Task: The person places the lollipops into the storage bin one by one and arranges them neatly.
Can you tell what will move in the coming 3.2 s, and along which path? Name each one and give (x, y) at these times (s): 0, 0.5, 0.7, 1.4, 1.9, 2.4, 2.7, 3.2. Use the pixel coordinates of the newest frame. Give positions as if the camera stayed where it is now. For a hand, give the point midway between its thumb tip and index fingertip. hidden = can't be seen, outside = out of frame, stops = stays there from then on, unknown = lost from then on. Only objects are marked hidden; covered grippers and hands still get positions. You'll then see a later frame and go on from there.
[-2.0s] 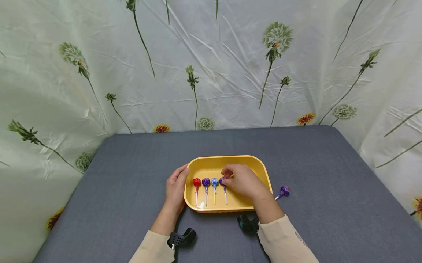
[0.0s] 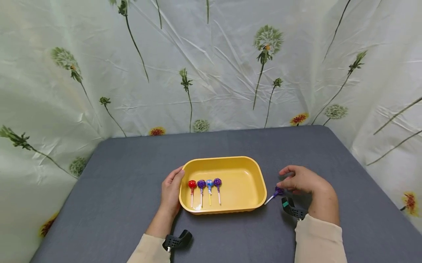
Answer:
purple lollipop: (276, 193) (275, 187) (275, 184) (267, 172) (236, 177) (227, 181) (226, 185) (226, 185)
right hand: (277, 181) (275, 183) (274, 179) (264, 167) (233, 173) (223, 176) (222, 180) (222, 180)

